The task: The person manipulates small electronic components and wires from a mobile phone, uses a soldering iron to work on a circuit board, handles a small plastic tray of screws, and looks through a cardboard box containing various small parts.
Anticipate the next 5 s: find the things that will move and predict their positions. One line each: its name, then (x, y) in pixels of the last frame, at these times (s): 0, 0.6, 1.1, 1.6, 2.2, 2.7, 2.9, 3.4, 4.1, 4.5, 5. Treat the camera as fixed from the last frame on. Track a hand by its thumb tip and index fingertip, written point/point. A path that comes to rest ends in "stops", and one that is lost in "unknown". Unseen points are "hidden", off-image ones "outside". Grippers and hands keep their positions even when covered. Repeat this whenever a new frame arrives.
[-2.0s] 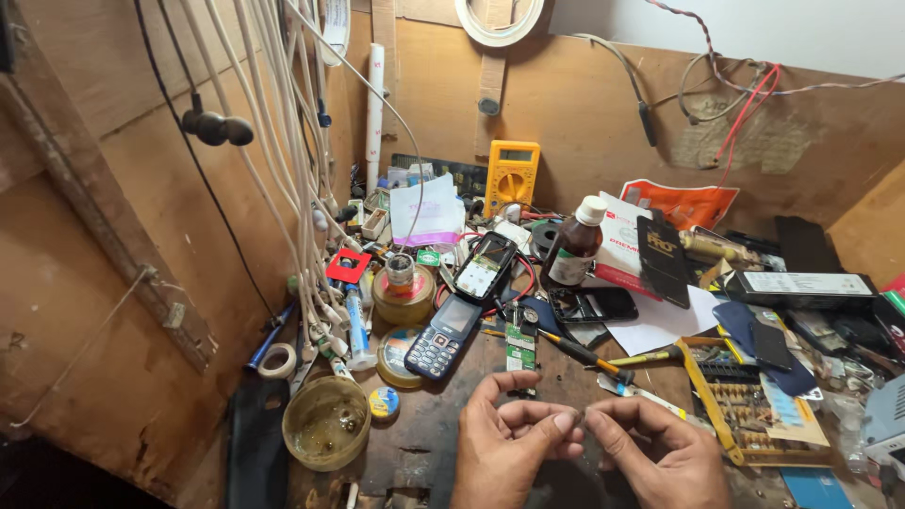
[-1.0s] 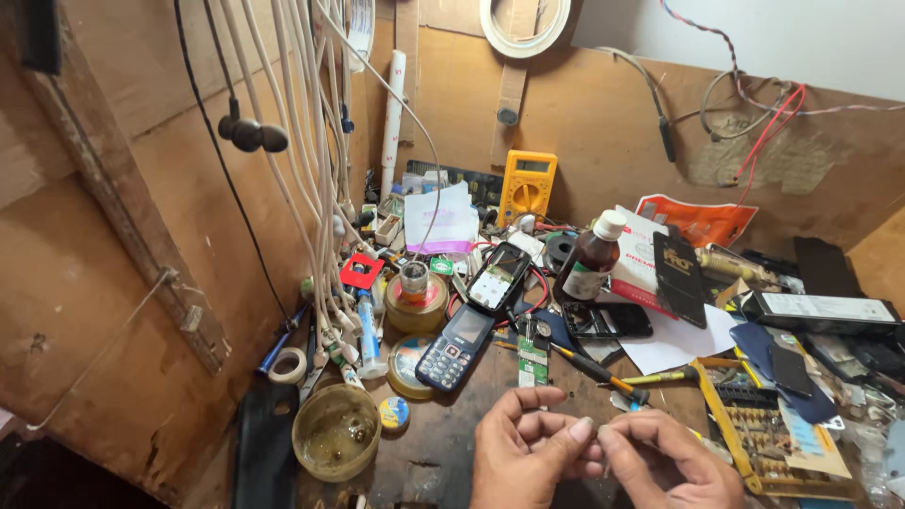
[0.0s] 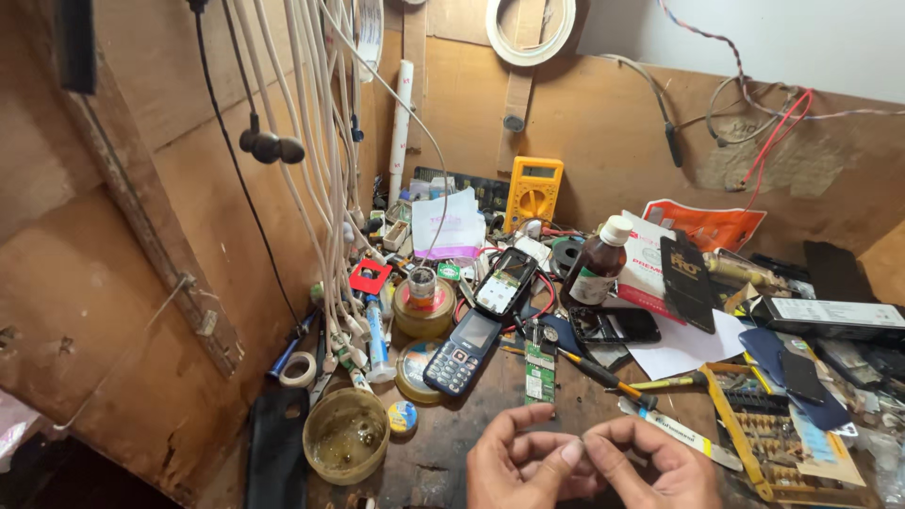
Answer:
tiny electronic component with wire leads: (583, 443) (576, 430) (578, 430) (582, 437) (590, 449) (590, 450) (605, 450) (593, 452) stops
left hand: (568, 443)/(546, 406) (564, 434)/(526, 407) (555, 425)/(518, 406) (559, 429)/(527, 409) (569, 450)/(535, 411) (576, 457)/(542, 410) stops
right hand: (592, 441)/(594, 443) (590, 433)/(585, 428) (611, 432)/(601, 425) (604, 436)/(595, 439) (606, 446)/(605, 449) (601, 442)/(602, 456) (617, 440)/(614, 448) (612, 452)/(607, 455) (609, 457)/(612, 457) (618, 449)/(611, 451) (618, 445)/(610, 448)

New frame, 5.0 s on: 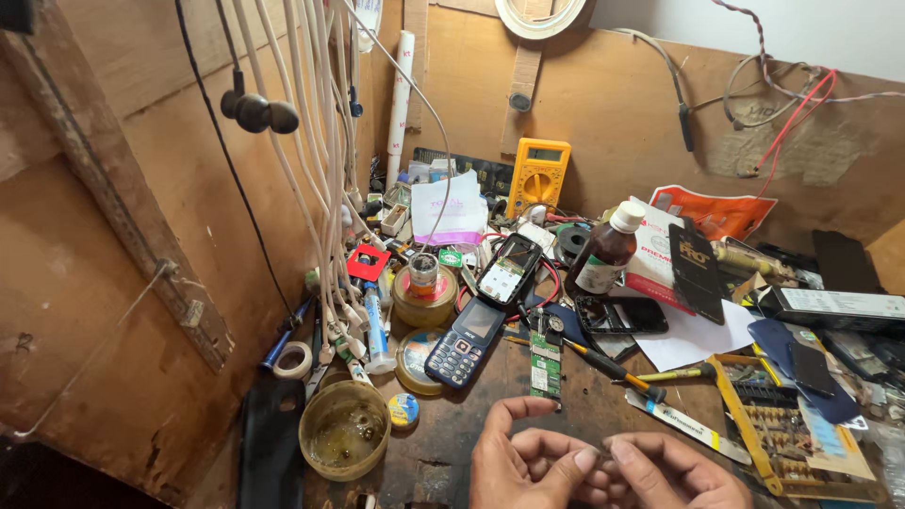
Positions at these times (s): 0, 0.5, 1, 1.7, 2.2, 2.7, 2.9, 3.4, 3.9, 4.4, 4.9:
tiny electronic component with wire leads: (601, 451) (604, 453) (604, 447) (599, 446) (596, 432) (578, 436) hidden hidden hidden hidden hidden
opened black phone housing: (509, 269) (509, 269) (509, 269) (509, 269) (509, 269) (509, 269) (509, 269) (509, 269) (523, 254) (549, 258) (511, 360)
left hand: (582, 451)/(548, 403) (581, 451)/(547, 405) (583, 447)/(550, 408) (580, 449)/(547, 402) (579, 441)/(539, 395) (543, 443)/(521, 398) (540, 446)/(522, 402) (554, 416)/(542, 381) (512, 298)/(506, 266) (534, 294)/(527, 268) (494, 414)/(488, 349)
right hand: (624, 441)/(615, 444) (620, 445)/(622, 454) (621, 439)/(612, 452) (611, 436)/(614, 447) (606, 425)/(614, 429) (583, 419)/(600, 429) (613, 411)/(617, 427) stops

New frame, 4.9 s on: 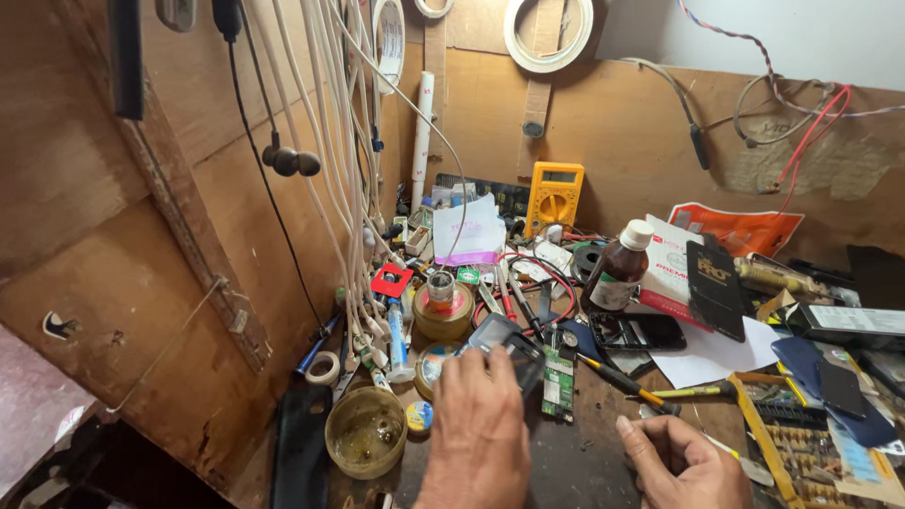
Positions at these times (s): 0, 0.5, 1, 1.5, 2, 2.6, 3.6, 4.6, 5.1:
opened black phone housing: (512, 361) (476, 352) (455, 363) stops
red multimeter probe: (506, 297) (506, 297) (517, 267) (528, 239) (538, 213) (590, 344) (535, 390) stops
black-tipped multimeter probe: (525, 307) (525, 307) hidden hidden hidden (612, 356) (675, 416) (673, 444) (673, 446)
left hand: (504, 416)/(499, 356) (464, 392)/(458, 354) (525, 298)/(516, 280) (528, 275)/(508, 247) (556, 234)/(530, 238) (612, 371)/(602, 367) (556, 401)/(539, 378) stops
right hand: (625, 420)/(633, 438) (626, 417)/(634, 438) (623, 423)/(634, 432) (625, 424)/(634, 434) (622, 417)/(628, 431) (612, 419)/(609, 406) (641, 425)/(645, 421) (638, 431)/(636, 438) (636, 431)/(635, 438)

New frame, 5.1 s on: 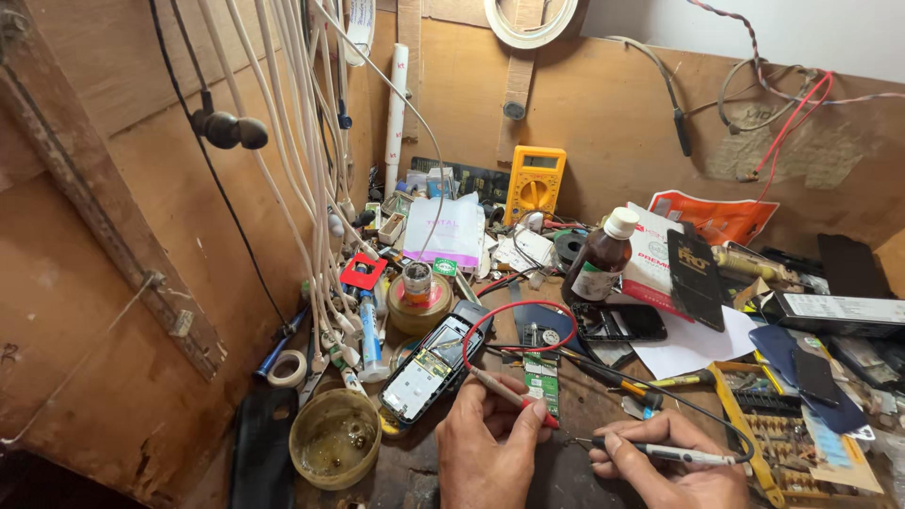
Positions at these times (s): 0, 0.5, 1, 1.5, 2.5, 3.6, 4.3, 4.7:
black-tipped multimeter probe: (659, 451) (655, 449) (654, 445) (653, 445) (653, 448) (638, 493) stops
right hand: (619, 434)/(618, 441) (613, 430)/(612, 440) (615, 437)/(613, 432) (612, 432)/(609, 430) (611, 438)/(610, 435) (613, 471)/(607, 454) (609, 478)/(604, 457) (614, 482)/(607, 458)

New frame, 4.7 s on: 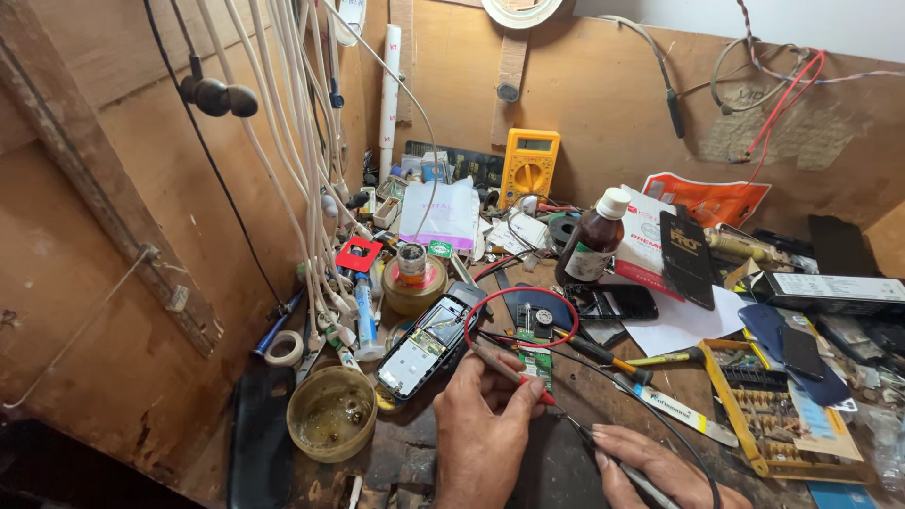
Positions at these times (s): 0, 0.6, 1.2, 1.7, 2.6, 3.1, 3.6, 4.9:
black-tipped multimeter probe: (631, 471) (632, 474) (622, 467) hidden hidden hidden (575, 437) (593, 452)
right hand: (609, 457)/(602, 434) (611, 464)/(603, 442) (601, 450)/(594, 436) (585, 437)/(576, 425) (583, 442)/(573, 427) (583, 441)/(572, 424) (581, 445)/(567, 427) (590, 459)/(582, 436)

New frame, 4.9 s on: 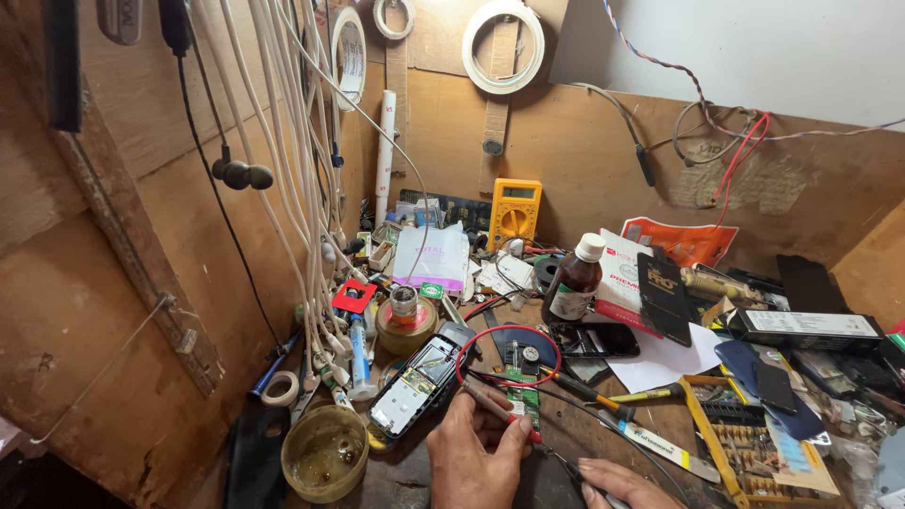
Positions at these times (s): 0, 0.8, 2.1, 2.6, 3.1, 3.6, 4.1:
red multimeter probe: (502, 413) (506, 416) (506, 413) (496, 409) (491, 402) (466, 409) (442, 409)
black-tipped multimeter probe: (591, 485) (571, 466) (580, 477) (628, 478) (630, 430) (486, 403) (459, 402)
left hand: (524, 418)/(506, 400) (527, 424)/(508, 404) (527, 421)/(508, 401) (523, 413)/(502, 397) (509, 402)/(502, 386) (474, 384)/(479, 398) (442, 384)/(452, 392)
right hand: (588, 492)/(580, 469) (572, 477)/(559, 455) (586, 491)/(574, 469) (610, 469)/(613, 457) (612, 437)/(622, 411) (584, 409)/(584, 401) (546, 406)/(545, 395)

